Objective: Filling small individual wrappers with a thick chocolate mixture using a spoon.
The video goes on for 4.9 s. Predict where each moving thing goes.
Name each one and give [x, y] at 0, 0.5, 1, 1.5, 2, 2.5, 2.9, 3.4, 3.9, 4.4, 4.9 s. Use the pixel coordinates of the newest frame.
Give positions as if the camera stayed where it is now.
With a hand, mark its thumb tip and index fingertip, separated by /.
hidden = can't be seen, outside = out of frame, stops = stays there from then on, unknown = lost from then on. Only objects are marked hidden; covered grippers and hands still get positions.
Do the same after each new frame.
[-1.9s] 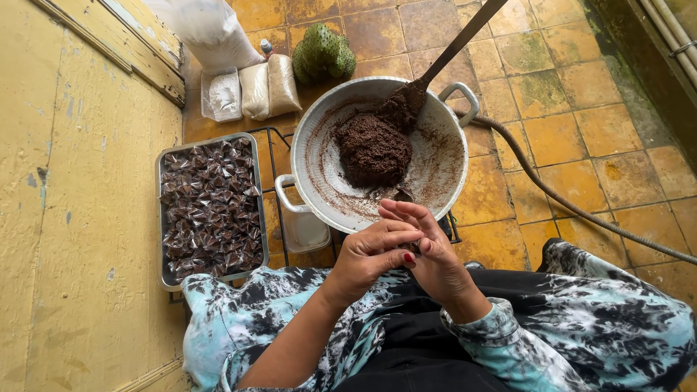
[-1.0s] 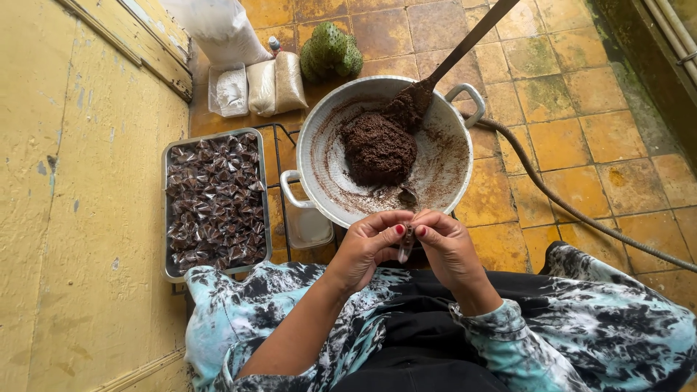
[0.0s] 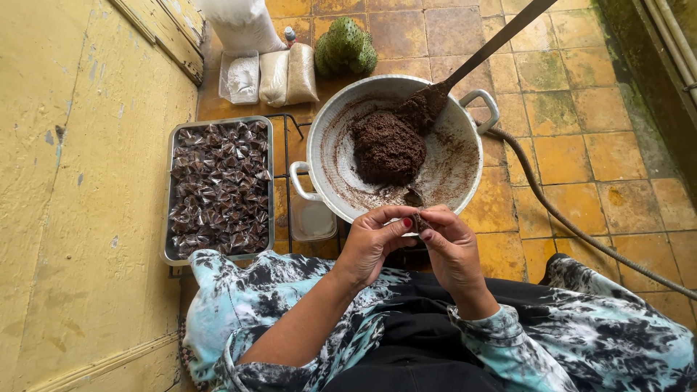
small clear plastic wrapper with chocolate filling: [417, 224] [421, 230] [423, 232] [423, 232] [424, 229] [427, 231] [425, 232] [423, 233] [384, 229] [276, 258] hidden
left hand: [411, 220]/[414, 211] [416, 224]/[418, 215] [416, 226]/[421, 216] [415, 226]/[420, 216] [417, 229]/[420, 214] [424, 234]/[425, 221] [417, 227]/[420, 216] [419, 232]/[419, 220] [389, 228]/[382, 207] [333, 251]/[331, 236] [314, 254]/[322, 231]
right hand: [425, 230]/[425, 213] [429, 232]/[431, 219] [432, 230]/[432, 222] [459, 220]/[433, 202] [438, 230]/[434, 226] [435, 236]/[435, 229] [448, 225]/[428, 209] [432, 231]/[431, 224] [409, 222]/[406, 216] [283, 251]/[278, 248] [276, 242]/[269, 240]

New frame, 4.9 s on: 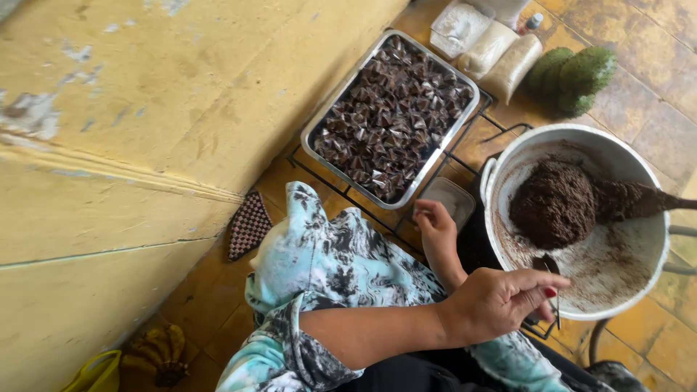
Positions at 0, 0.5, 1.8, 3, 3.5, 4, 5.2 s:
small metal spoon: [553, 278] [553, 278] [553, 278] [570, 272] [556, 243] [540, 236] [536, 251]
small clear plastic wrapper: hidden hidden hidden [675, 252] [642, 219] [627, 214] [634, 216]
left hand: [551, 297]/[568, 280] [469, 318]/[474, 303] [519, 260]/[514, 259] [652, 240]/[661, 240] [627, 198]/[630, 195] [619, 195]/[620, 193] [614, 203]/[625, 199]
right hand: [420, 213]/[416, 206] [430, 214]/[435, 192] [457, 214]/[456, 218] [568, 286]/[570, 282] [544, 265]/[552, 257] [528, 254]/[534, 249] [536, 267]/[539, 262]

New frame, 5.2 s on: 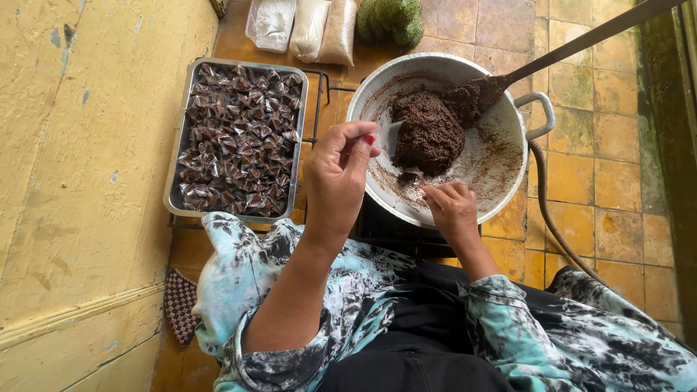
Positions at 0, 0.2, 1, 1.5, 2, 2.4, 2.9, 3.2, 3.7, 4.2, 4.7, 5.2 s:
small metal spoon: [420, 183] [426, 178] [486, 178] [464, 183] [445, 191] [446, 191] [459, 187] [454, 192] [468, 188] [466, 182] [456, 201] [456, 201]
small clear plastic wrapper: [389, 137] [387, 136] [404, 159] [416, 170] [403, 169] [403, 163] [405, 163] [400, 164] [416, 173] [423, 178] [444, 224] [438, 222]
left hand: [368, 135]/[374, 127] [365, 142]/[368, 122] [399, 180]/[406, 151] [417, 184]/[413, 152] [406, 179]/[400, 152] [401, 176]/[395, 149] [404, 178]/[397, 147] [399, 179]/[392, 147] [410, 189]/[402, 150] [411, 197]/[404, 157] [429, 230]/[438, 190] [425, 221]/[430, 189]
right hand: [427, 197]/[427, 191] [436, 192]/[435, 188] [515, 206]/[506, 192] [481, 229]/[479, 208] [446, 238]/[452, 215] [450, 236]/[455, 217] [471, 232]/[474, 214] [464, 233]/[468, 220] [487, 231]/[488, 213] [487, 211]/[485, 197] [472, 212]/[461, 203] [453, 230]/[451, 213]

